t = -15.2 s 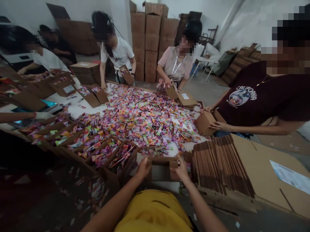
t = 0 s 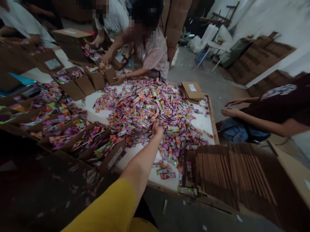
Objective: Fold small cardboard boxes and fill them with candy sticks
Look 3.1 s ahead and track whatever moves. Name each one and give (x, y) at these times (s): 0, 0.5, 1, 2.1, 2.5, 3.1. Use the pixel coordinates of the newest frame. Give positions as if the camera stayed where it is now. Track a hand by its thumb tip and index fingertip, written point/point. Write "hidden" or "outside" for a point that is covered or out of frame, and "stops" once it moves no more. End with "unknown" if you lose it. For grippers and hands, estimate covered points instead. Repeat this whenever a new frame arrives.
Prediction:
small brown cardboard box: hidden hidden (150, 180) (151, 166) (152, 170) (153, 175)
left hand: (164, 129)/(159, 126) (172, 147)/(171, 148) (130, 144)/(131, 144) (137, 155)/(135, 138) (142, 167)/(145, 153) (148, 174)/(148, 161)

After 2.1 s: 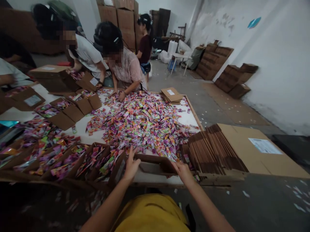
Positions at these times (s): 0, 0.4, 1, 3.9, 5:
small brown cardboard box: (154, 166) (155, 170) (158, 173) (137, 161) (150, 158)
left hand: (140, 161)/(134, 147) (146, 170)/(146, 157) (153, 174)/(150, 163) (142, 163)/(135, 156) (146, 156)/(149, 153)

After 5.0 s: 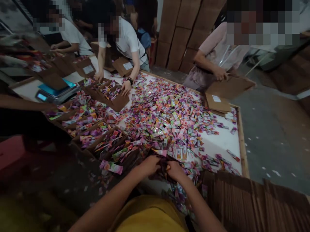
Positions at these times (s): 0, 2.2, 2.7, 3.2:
small brown cardboard box: (162, 170) hidden (135, 169) (135, 169)
small brown cardboard box: hidden (259, 228) (179, 182) (175, 188)
left hand: (159, 167)/(163, 165) (215, 183)/(212, 164) unknown
right hand: (167, 170)/(164, 170) outside (215, 204)/(206, 197) unknown

